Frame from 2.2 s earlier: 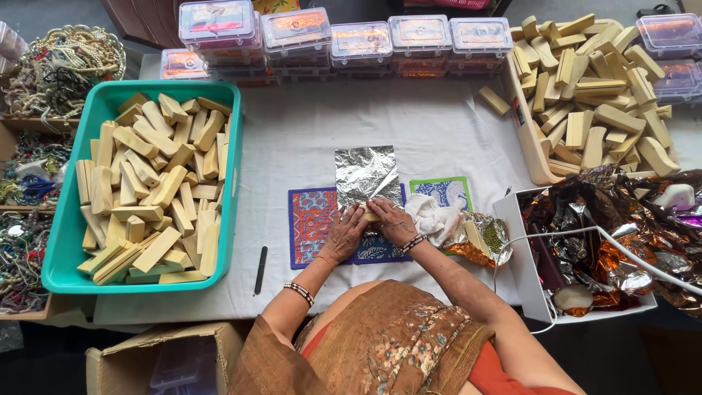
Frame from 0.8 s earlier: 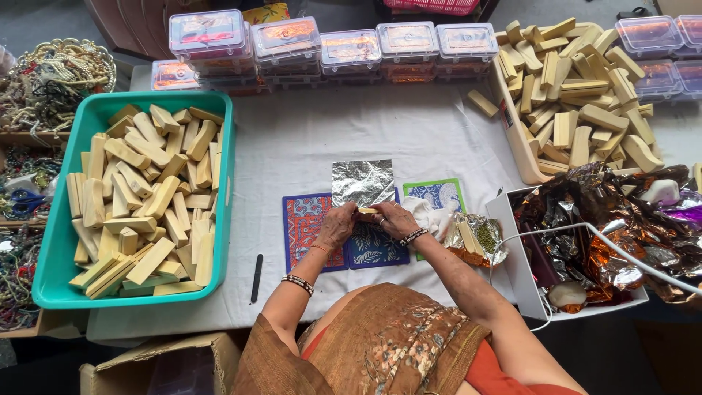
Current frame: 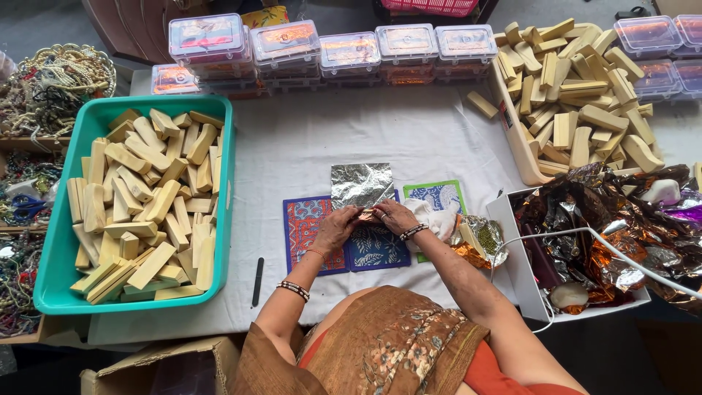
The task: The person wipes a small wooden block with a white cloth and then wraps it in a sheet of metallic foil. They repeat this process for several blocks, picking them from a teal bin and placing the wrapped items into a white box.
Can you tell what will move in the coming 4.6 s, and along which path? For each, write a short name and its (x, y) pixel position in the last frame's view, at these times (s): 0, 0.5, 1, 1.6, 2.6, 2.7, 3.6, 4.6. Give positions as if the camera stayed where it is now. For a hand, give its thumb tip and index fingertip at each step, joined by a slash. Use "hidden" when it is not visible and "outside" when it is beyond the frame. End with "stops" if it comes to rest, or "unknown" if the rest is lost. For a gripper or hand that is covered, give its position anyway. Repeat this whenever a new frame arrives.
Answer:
copper and silver foil sheet: (362, 190) (362, 190) (364, 196) (363, 200) (364, 199) (364, 198) (363, 204) (362, 206)
right hand: (375, 211)/(373, 208) (374, 210)/(374, 209) (374, 207)/(375, 209) (376, 202)/(381, 207) (377, 230)/(365, 210) (376, 230)/(366, 209) (374, 215)/(372, 207) (373, 222)/(373, 202)

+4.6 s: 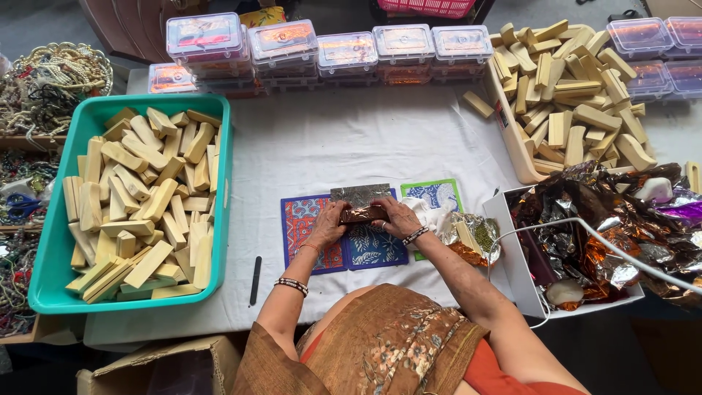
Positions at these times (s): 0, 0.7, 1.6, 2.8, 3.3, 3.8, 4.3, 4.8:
copper and silver foil sheet: (361, 205) (361, 219) (362, 218) (363, 215) (364, 219) (362, 216) (365, 184) (359, 175)
left hand: (344, 225)/(349, 207) (348, 223)/(345, 210) (352, 230)/(357, 212) (355, 213)/(357, 204) (355, 214)/(356, 211) (349, 226)/(356, 207) (330, 186)/(320, 165) (365, 182)/(361, 170)
right hand: (373, 221)/(372, 201) (375, 215)/(375, 210) (374, 228)/(369, 207) (377, 217)/(371, 204) (375, 211)/(374, 205) (373, 226)/(373, 201) (379, 197)/(377, 185) (384, 188)/(378, 174)

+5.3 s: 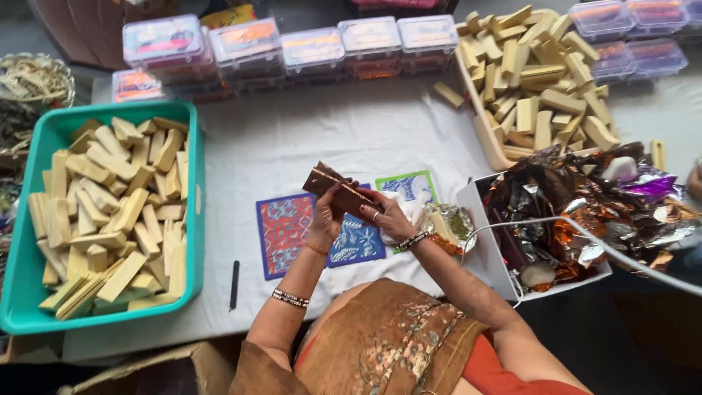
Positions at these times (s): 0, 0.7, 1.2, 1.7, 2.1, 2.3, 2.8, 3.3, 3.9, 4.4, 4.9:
copper and silver foil sheet: (342, 192) (415, 135) (464, 115) (466, 124) (464, 133) stops
white cloth: (408, 212) (408, 212) (408, 212) (408, 212) (408, 212) (408, 212) (408, 212) (408, 212) (408, 212) (408, 212) (396, 202)
crumpled foil holding a wooden piece: (446, 228) (446, 228) (446, 228) (446, 228) (445, 214) (441, 219) (438, 219) (435, 224) (441, 222) stops
left hand: (337, 184)/(347, 178) (331, 204)/(313, 193) (334, 217)/(323, 202) (332, 218)/(322, 203) (330, 217)/(320, 203) (329, 217)/(319, 203) (327, 219)/(319, 204) (329, 221)/(320, 207) (331, 231)/(320, 215) (332, 242)/(321, 224) (272, 223)/(271, 219)
right hand: (363, 205)/(357, 188) (431, 151)/(431, 143) (468, 123)/(472, 122) (476, 137)/(486, 138) (423, 204)/(422, 200) (437, 228)/(434, 226) (450, 222)/(445, 216) (456, 223)/(455, 221) (380, 223)/(373, 219) (355, 197)/(347, 190) (412, 213)/(403, 204)

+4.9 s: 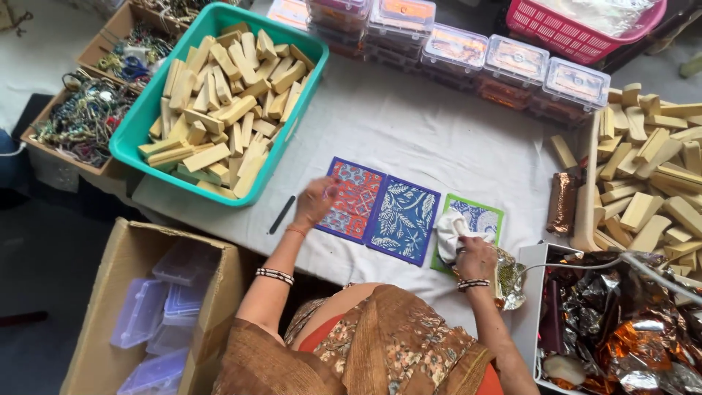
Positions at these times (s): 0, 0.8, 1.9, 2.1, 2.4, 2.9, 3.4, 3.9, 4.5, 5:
white cloth: (454, 233) (401, 213) (407, 220) (409, 217) (424, 203) (424, 199) (424, 184) (406, 202) (404, 200) (389, 190)
flat pale wooden block: hidden hidden (276, 125) (336, 175) (349, 190) (335, 195) stops
grooved pale wooden block: hidden hidden (286, 121) (345, 172) (361, 180) (406, 204) (403, 205) (396, 204) (385, 204) (417, 196)
left hand: (336, 186)/(337, 182) (249, 116)/(222, 83) (288, 138)/(284, 126) (337, 182)/(340, 172) (356, 176)/(353, 172) (404, 198)/(407, 204) (407, 207)/(407, 200) (394, 209)/(404, 187) (374, 212)/(387, 184) (398, 211)/(394, 210)
right hand: (463, 252)/(459, 238) (379, 234)/(386, 216) (401, 230)/(397, 220) (417, 225)/(418, 212) (431, 212)/(434, 198) (436, 192)/(437, 194) (423, 188)/(425, 182) (405, 195)/(407, 205) (413, 199)/(415, 194) (387, 207)/(398, 191)

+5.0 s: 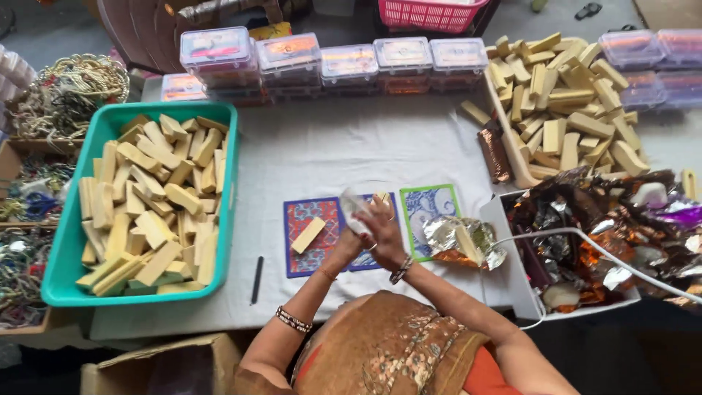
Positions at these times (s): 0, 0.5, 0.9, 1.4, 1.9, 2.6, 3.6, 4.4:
white cloth: (356, 212) (399, 208) (377, 207) (405, 192) (400, 187) (394, 204) (394, 204) (377, 207)
left hand: (370, 225)/(365, 226) (378, 210)/(382, 212) (372, 216)/(353, 202) (387, 217)/(373, 208) (395, 226)/(385, 208) (390, 216)/(374, 201) (393, 227)/(382, 200) (387, 209)/(385, 205)
right hand: (362, 228)/(364, 209) (410, 183)/(398, 188) (373, 209)/(379, 201) (418, 181)/(406, 189) (408, 178)/(401, 179) (407, 183)/(399, 184) (389, 198)/(393, 201) (384, 203)/(384, 195)

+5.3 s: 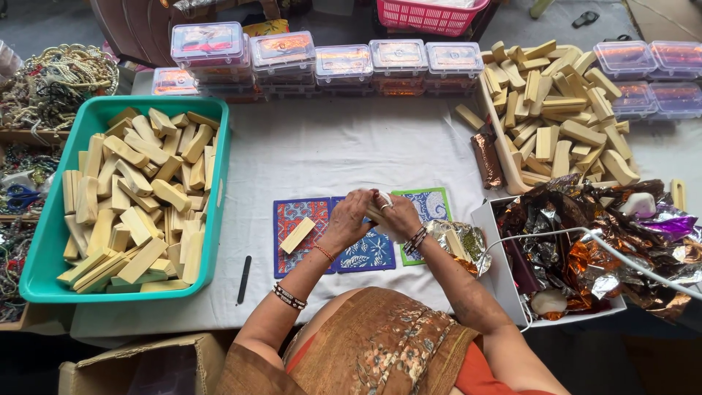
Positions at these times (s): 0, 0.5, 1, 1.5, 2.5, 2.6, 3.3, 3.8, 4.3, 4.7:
white cloth: (364, 197) (364, 194) (383, 193) (375, 199) (370, 195) (379, 187) (410, 182) (390, 193) (379, 199) (401, 197)
grooved pale wooden block: (374, 204) (373, 200) (373, 196) (373, 208) (376, 201) (376, 201) (384, 191) (377, 197) (372, 205) (380, 195)
left hand: (376, 220)/(370, 190) (382, 226)/(378, 212) (387, 214)/(369, 199) (372, 216)/(353, 183) (383, 207)/(381, 196) (383, 203)/(383, 200) (377, 199)/(381, 194) (375, 207)/(361, 185) (380, 219)/(370, 208) (389, 216)/(379, 206)
right hand: (375, 196)/(374, 204) (372, 203)/(372, 191) (400, 178)/(387, 181) (376, 206)/(374, 207) (381, 192)/(374, 192) (394, 180)/(392, 182) (417, 169)/(406, 175) (383, 190)/(383, 183) (391, 189)/(386, 189) (411, 173)/(403, 182)

